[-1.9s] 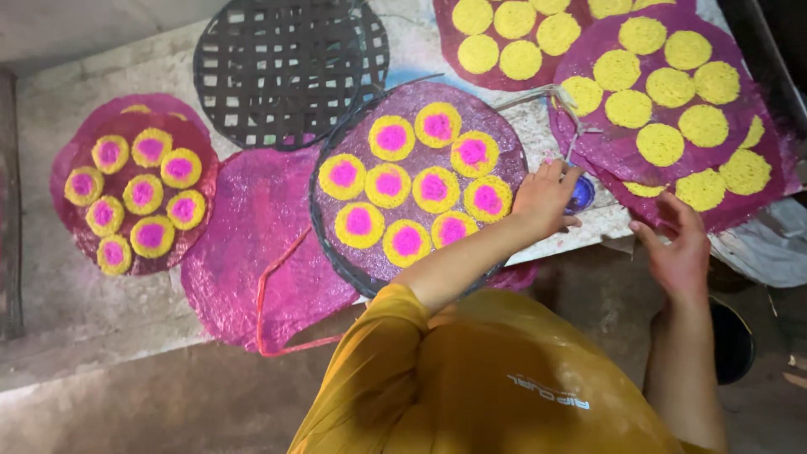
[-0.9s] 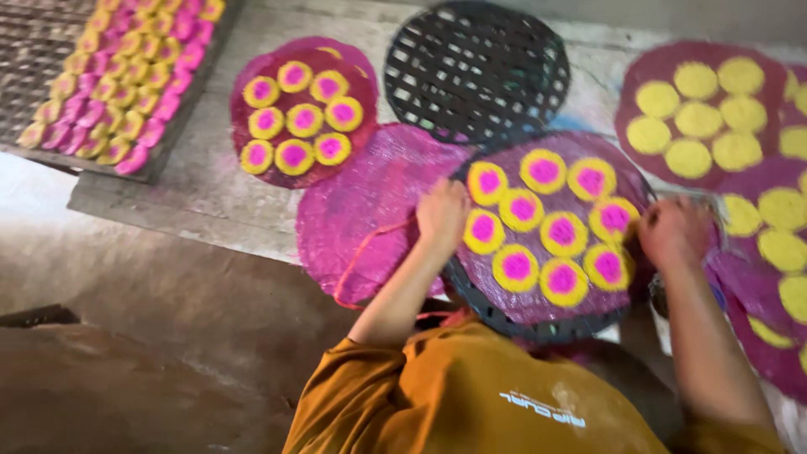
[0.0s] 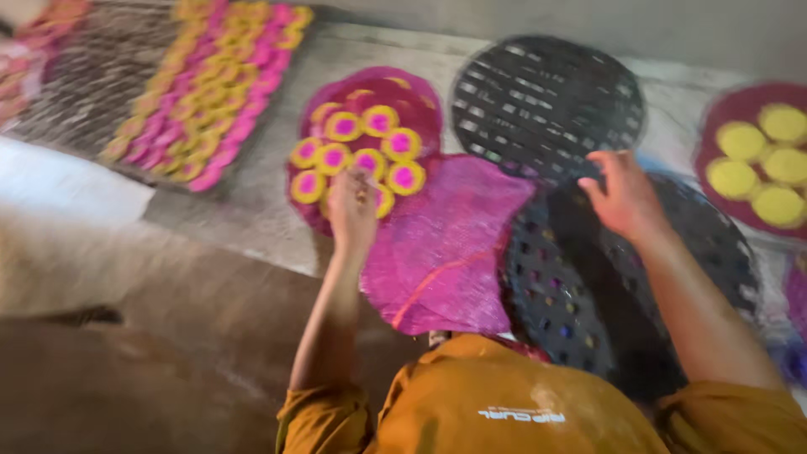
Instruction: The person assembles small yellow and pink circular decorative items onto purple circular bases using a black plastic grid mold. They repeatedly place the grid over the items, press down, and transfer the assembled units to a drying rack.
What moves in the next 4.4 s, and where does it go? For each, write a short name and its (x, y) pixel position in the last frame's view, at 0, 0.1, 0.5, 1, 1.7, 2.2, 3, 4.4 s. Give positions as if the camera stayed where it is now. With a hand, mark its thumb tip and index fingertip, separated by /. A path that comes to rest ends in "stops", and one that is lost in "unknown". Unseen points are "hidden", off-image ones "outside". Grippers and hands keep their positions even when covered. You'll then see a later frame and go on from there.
purple mesh sheet with ten pink-centred yellow discs: (357, 158) (99, 89) (99, 89) (99, 89) (99, 89) (99, 89) (99, 89) hidden
purple mesh sheet with eight pink-centred and two plain discs: hidden hidden hidden (347, 151) (347, 151) (347, 151) (418, 192) (173, 145)
black tightly woven tray with bluish rim: (628, 284) (628, 284) (499, 215) (348, 15) (241, 9) stops
black woven tray with green string: hidden hidden hidden (343, 165) (343, 165) (343, 165) (343, 165) (445, 212)
small blue plastic cup: hidden hidden hidden (426, 277) (426, 277) (367, 257) hidden hidden
small purple plastic cup: hidden hidden hidden (397, 163) (356, 187) hidden hidden hidden
small dark indigo plastic cup: hidden hidden hidden (545, 180) (517, 162) (511, 216) hidden hidden
left hand: (372, 182)/(365, 173) (401, 202)/(398, 188) (407, 212)/(397, 203) (258, 40)/(239, 21) (361, 204)/(363, 170) (368, 273)/(373, 227) (393, 190)/(389, 175) (334, 230)/(338, 218)
right hand: (584, 183)/(595, 158) (604, 174)/(621, 156) (611, 218)/(621, 220) (512, 22)/(516, 1) (502, 178)/(533, 144) (510, 223)/(549, 189) (507, 194)/(515, 176) (522, 166)/(535, 158)

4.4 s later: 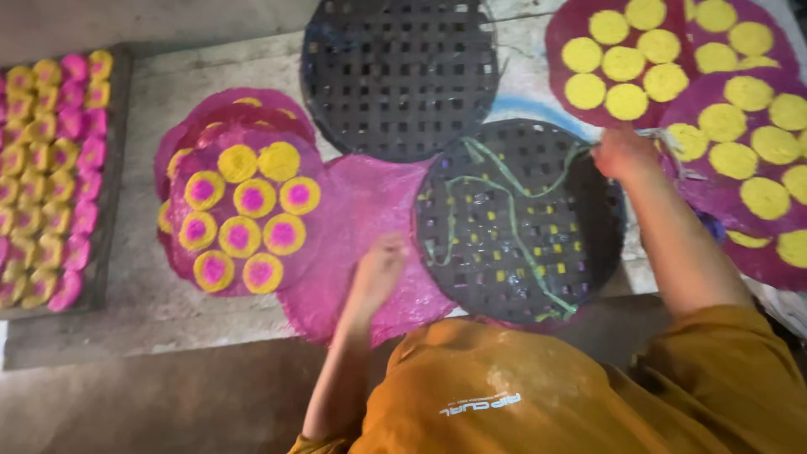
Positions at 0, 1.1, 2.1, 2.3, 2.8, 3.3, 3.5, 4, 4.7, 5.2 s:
purple mesh sheet with eight golden discs: hidden (473, 209) (473, 209) (473, 209) (473, 209) (518, 207) (531, 210) (640, 255) (265, 159) (323, 177)
purple mesh sheet with nine yellow discs: (763, 146) (763, 146) (763, 146) (763, 146) (763, 146) (763, 146) (763, 146) (763, 146) (763, 146) (805, 191)
black woven tray with green string: (520, 221) (336, 58) (452, 89) stops
small magenta plastic cup: hidden (416, 266) (522, 224) (629, 206) hidden hidden hidden hidden hidden hidden
small violet plastic cup: hidden (425, 161) (678, 209) (666, 225) (652, 208) (771, 266) stops
left hand: (400, 254)/(401, 240) (367, 205)/(364, 171) (521, 250)/(522, 208) (622, 235)/(624, 182) (590, 234)/(583, 172) (440, 204)/(420, 187) (451, 196)/(436, 183) (543, 187)/(537, 182) (282, 136)/(276, 119) (651, 133)/(644, 129)
right hand: (590, 154)/(603, 142) (447, 142)/(455, 111) (637, 224)/(688, 171) (629, 242)/(694, 179) (608, 218)/(673, 164) (602, 192)/(617, 176) (615, 198)/(621, 196) (758, 206)/(771, 214) (628, 136)/(636, 107) outside

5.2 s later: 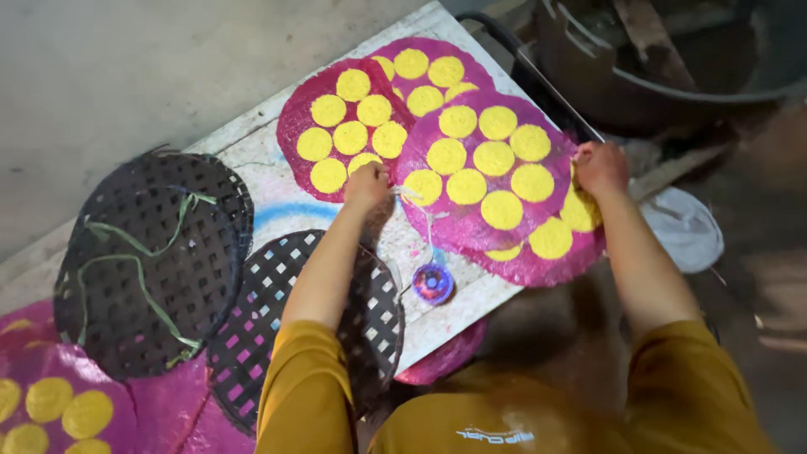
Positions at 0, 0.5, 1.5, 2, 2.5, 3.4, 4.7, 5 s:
purple mesh sheet with nine yellow discs: (487, 161) (534, 162) (253, 263) (302, 279) (275, 284) (275, 284) (275, 284) hidden
black woven tray with green string: (154, 262) (154, 262) (154, 262) (154, 262) (154, 262) (154, 262) (256, 168) (333, 254)
small violet plastic cup: (432, 282) (432, 282) (432, 282) (432, 282) (409, 227) (271, 297) (333, 243) hidden
left hand: (385, 175)/(383, 174) (436, 169)/(425, 170) (228, 248)/(225, 251) (284, 316)/(279, 318) (226, 304)/(238, 297) (247, 385)/(231, 378) (253, 256)/(243, 252) (316, 332)/(312, 325)
right hand: (573, 159)/(577, 159) (600, 163)/(603, 167) (398, 162)/(400, 156) (387, 210)/(392, 205) (441, 246)/(424, 203) (288, 321)/(271, 287) (429, 186)/(430, 164) (466, 225)/(466, 208)

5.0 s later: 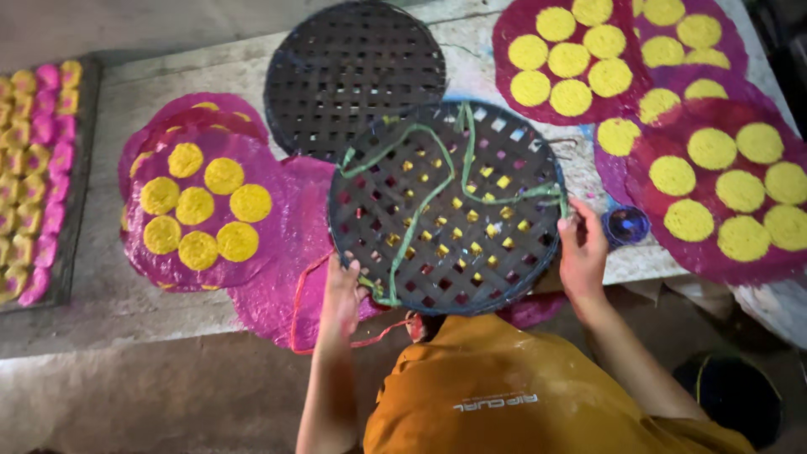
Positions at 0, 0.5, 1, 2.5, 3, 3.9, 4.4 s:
crimson mesh sheet with eight yellow discs: (736, 190) (736, 190) (643, 199) (509, 306) (394, 324) stops
black woven tray with green string: (448, 208) (433, 276) (395, 332) stops
small blue plastic cup: (627, 226) (627, 226) (627, 226) (627, 226) (555, 234) (528, 289) (528, 289)
small purple plastic cup: hidden hidden hidden hidden hidden (375, 235) (425, 201)
small dark indigo plastic cup: hidden hidden hidden hidden hidden (612, 266) (599, 166)
left hand: (353, 259)/(351, 250) (326, 292)/(298, 281) (499, 191)/(494, 198) (375, 255)/(375, 255) (312, 315)/(297, 308) (333, 320)/(321, 312) (377, 192)/(370, 183)
right hand: (562, 218)/(569, 198) (529, 295)/(542, 275) (719, 214)/(739, 211) (564, 198)/(569, 194) (562, 250)/(548, 209) (372, 280)/(356, 237) (565, 181)/(602, 140)

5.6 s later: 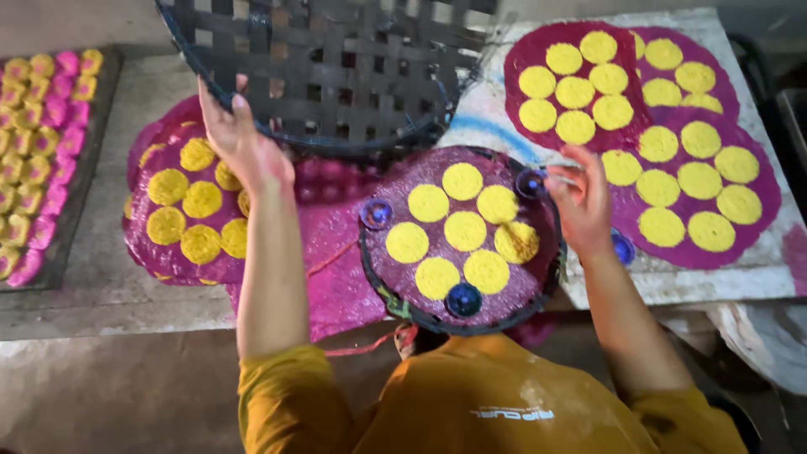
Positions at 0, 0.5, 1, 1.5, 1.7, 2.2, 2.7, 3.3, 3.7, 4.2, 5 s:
purple mesh sheet with nine yellow discs: (688, 184) (688, 184) (688, 184) (555, 219) (587, 228) (596, 224) (385, 276) (296, 286) stops
black tightly woven tray with bluish rim: (328, 38) (419, 251) (335, 300) (386, 262) stops
small blue plastic cup: (619, 248) (619, 248) (619, 248) (619, 248) (619, 248) (619, 248) (619, 248) (521, 245) (359, 325) (450, 288) (450, 288)
small translucent plastic cup: hidden hidden hidden hidden hidden hidden hidden hidden hidden (344, 154) (459, 156)
small violet plastic cup: hidden hidden hidden hidden hidden hidden hidden hidden hidden (334, 154) (592, 211)
short stack of blue and orange cups: hidden hidden hidden hidden hidden hidden hidden hidden (405, 287) (405, 287) (627, 250)
left hand: (250, 101)/(215, 77) (326, 294)/(310, 277) (332, 283)/(316, 263) (468, 212)/(461, 212) (507, 212)/(498, 199) (476, 169)/(473, 168) (316, 284)/(296, 275) (292, 315)/(271, 302) (287, 311)/(265, 298) (271, 288)/(250, 276) (346, 119)/(328, 119)
right hand: (555, 181)/(569, 152) (515, 265)/(515, 263) (570, 225)/(574, 227) (625, 206)/(635, 210) (665, 208)/(670, 211) (717, 144)/(720, 150) (500, 215)/(507, 201) (505, 271)/(498, 229) (366, 349)/(334, 312) (327, 184)/(325, 131) (629, 263)/(665, 237)

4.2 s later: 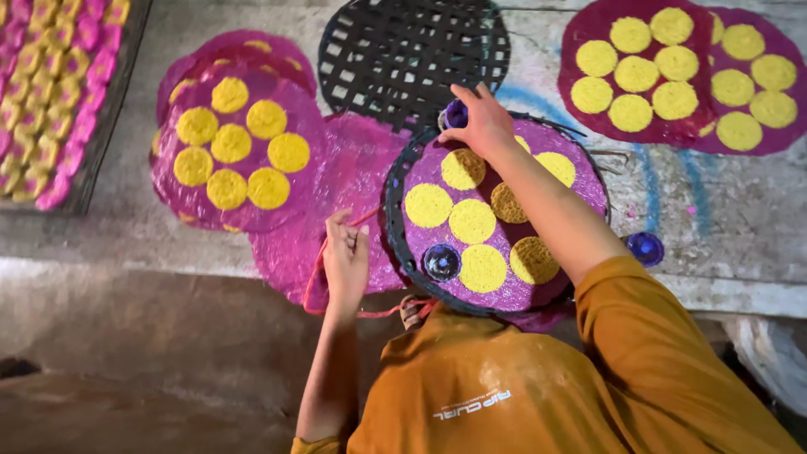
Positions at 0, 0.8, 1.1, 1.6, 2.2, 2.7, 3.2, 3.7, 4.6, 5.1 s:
red mesh sheet with eight yellow discs and folded edge: (636, 73) (636, 73) (636, 73) (636, 73) (636, 73) (636, 73) (652, 137) (679, 144) (449, 199) (449, 199)
black open lattice tray: (414, 57) (414, 57) (571, 75) outside (527, 216) (497, 221) (465, 232) stops
small translucent plastic cup: (453, 117) (569, 154) (569, 154) (569, 154) hidden hidden hidden hidden hidden hidden
small violet plastic cup: (458, 112) (718, 253) (718, 253) (718, 253) hidden hidden hidden hidden hidden hidden
short stack of blue and orange cups: (643, 248) (792, 306) (710, 291) (710, 291) (710, 291) (710, 291) (710, 291) (710, 291) (553, 228) (490, 202)
left hand: (365, 225)/(349, 207) (463, 82)/(444, 77) (466, 80)/(452, 79) outside (419, 193)/(414, 176) (504, 146)/(502, 123) (561, 152)/(543, 140) (613, 127)/(595, 123) (360, 222)/(349, 215) (287, 242)/(274, 232)
right hand: (443, 141)/(459, 86) (745, 320)/(802, 306) (790, 371)/outside (716, 217)/(747, 183) (616, 260)/(636, 237) (756, 189)/(761, 181) (741, 136)/(738, 138) (767, 108)/(767, 112) (542, 164)/(547, 151) (492, 227)/(483, 188)

